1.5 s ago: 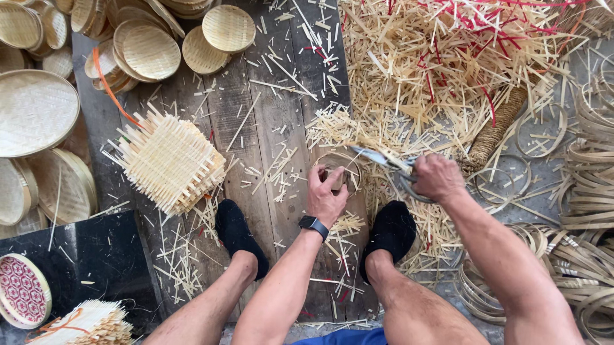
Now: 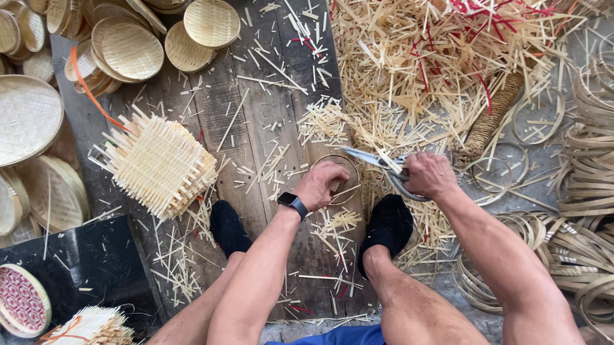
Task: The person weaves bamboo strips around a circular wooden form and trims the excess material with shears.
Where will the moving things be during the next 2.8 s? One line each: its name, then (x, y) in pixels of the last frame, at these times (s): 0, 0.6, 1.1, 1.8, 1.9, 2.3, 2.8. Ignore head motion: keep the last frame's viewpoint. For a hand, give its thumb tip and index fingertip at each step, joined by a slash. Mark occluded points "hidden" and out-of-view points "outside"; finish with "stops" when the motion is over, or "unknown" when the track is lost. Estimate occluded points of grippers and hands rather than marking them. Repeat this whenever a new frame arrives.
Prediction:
metal shears: (391, 168) (407, 144) stops
round wooden form with block handle: (334, 180) (344, 190) (341, 188) (336, 183) (337, 184) (345, 193) (362, 204)
small round woven bamboo tray: (335, 177) (343, 188) (342, 192) (337, 187) (336, 187) (341, 186) (308, 191)
left hand: (331, 184)/(344, 177) (331, 172)/(329, 166) (328, 171)/(326, 169) (321, 185)/(327, 188) (320, 185)/(324, 184) (331, 180)/(331, 173) (296, 176)/(297, 175)
right hand: (401, 173)/(417, 169) (357, 175)/(360, 170) (359, 173)/(359, 173) (355, 186)/(359, 190) (358, 185)/(360, 188) (335, 193)/(350, 192) (370, 191)/(361, 189)

